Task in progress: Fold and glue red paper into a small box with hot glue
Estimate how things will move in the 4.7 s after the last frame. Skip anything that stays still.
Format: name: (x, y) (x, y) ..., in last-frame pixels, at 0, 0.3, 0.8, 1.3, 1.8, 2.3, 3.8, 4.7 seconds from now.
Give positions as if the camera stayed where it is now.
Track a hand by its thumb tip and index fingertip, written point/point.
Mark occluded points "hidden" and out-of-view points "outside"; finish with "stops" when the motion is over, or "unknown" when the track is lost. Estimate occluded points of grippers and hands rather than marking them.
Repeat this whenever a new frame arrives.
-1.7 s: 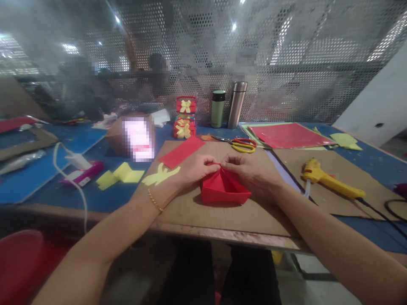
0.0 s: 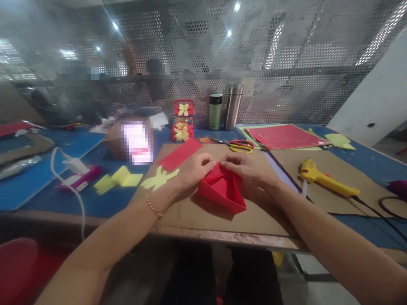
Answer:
right hand: (219, 165)/(224, 170) (221, 158)/(229, 167) (225, 163)/(223, 164) (224, 161)/(224, 163) (224, 162)/(224, 166) (227, 160)/(227, 169) (222, 166)/(218, 160) (225, 169)/(222, 167)

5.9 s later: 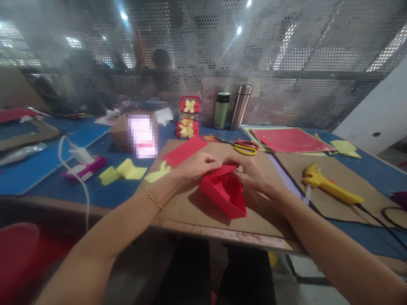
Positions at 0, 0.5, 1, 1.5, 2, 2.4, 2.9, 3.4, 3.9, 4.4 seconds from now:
folded red paper box: (225, 191) (226, 189) (227, 187) (228, 179) (229, 176) (229, 176) (230, 174) stops
left hand: (225, 166)/(220, 172) (223, 164)/(221, 169) (225, 166)/(225, 163) (224, 160)/(228, 154) (226, 157)/(228, 155) (226, 158)/(228, 156) (227, 159)/(225, 159) (225, 158)/(224, 159) (224, 158)/(224, 160) (227, 161)/(227, 160)
right hand: (231, 171)/(224, 172) (233, 158)/(228, 158) (225, 160)/(230, 162) (230, 154)/(234, 156) (229, 155)/(231, 160) (231, 152)/(232, 162) (232, 154)/(236, 163) (232, 154)/(230, 155) (234, 154)/(236, 158) (231, 155)/(236, 160)

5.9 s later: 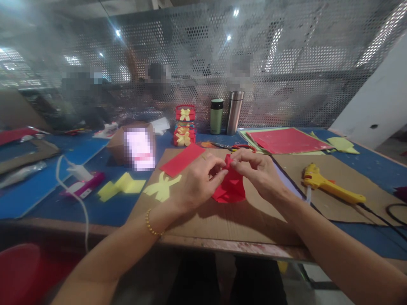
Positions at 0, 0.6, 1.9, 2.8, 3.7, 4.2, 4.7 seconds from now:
folded red paper box: (230, 181) (231, 183) (222, 178) (221, 178) (222, 177) stops
left hand: (226, 171)/(225, 170) (226, 173)/(228, 173) (220, 166)/(218, 170) (219, 162)/(222, 164) (221, 165)/(224, 166) (221, 165)/(223, 166) (224, 167)/(222, 170)
right hand: (230, 164)/(236, 172) (233, 169)/(234, 163) (229, 166)/(226, 168) (227, 166)/(226, 168) (229, 166)/(236, 172) (226, 164)/(230, 169) (224, 164)/(231, 171)

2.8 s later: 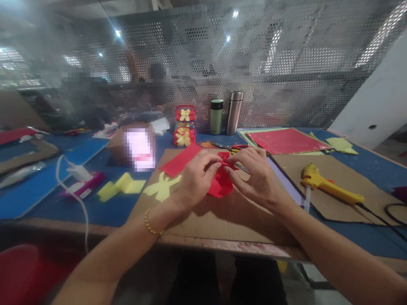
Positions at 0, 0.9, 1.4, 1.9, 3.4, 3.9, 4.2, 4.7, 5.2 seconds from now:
left hand: (219, 162)/(222, 164) (221, 165)/(224, 166) (221, 165)/(223, 166) (224, 167)/(222, 170) (225, 169)/(225, 170) stops
right hand: (227, 167)/(227, 168) (229, 166)/(236, 172) (227, 164)/(230, 169) (224, 164)/(231, 171) (230, 170)/(234, 175) (231, 172)/(234, 176) (232, 169)/(233, 173) stops

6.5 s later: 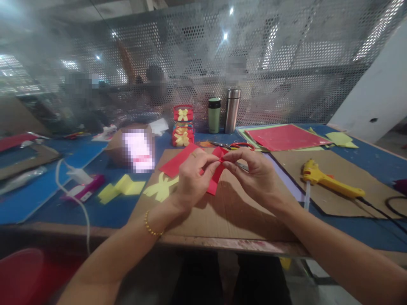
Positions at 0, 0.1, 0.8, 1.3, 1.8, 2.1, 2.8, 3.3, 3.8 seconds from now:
folded red paper box: (215, 171) (215, 171) (218, 173) (224, 188) (223, 190) (223, 189) (224, 199) (219, 189) (220, 189)
left hand: (218, 162)/(220, 162) (218, 162)/(219, 163) (213, 158)/(215, 159) (225, 170)/(225, 172) (228, 171)/(226, 173) (226, 168)/(224, 170) (227, 170)/(223, 173) (223, 168)/(220, 168) (226, 170)/(223, 170)
right hand: (222, 161)/(223, 163) (223, 161)/(223, 164) (237, 158)/(232, 161) (229, 168)/(231, 174) (230, 167)/(233, 174) (230, 166)/(234, 175) (226, 168)/(233, 180) (225, 163)/(224, 169) (235, 170)/(224, 165)

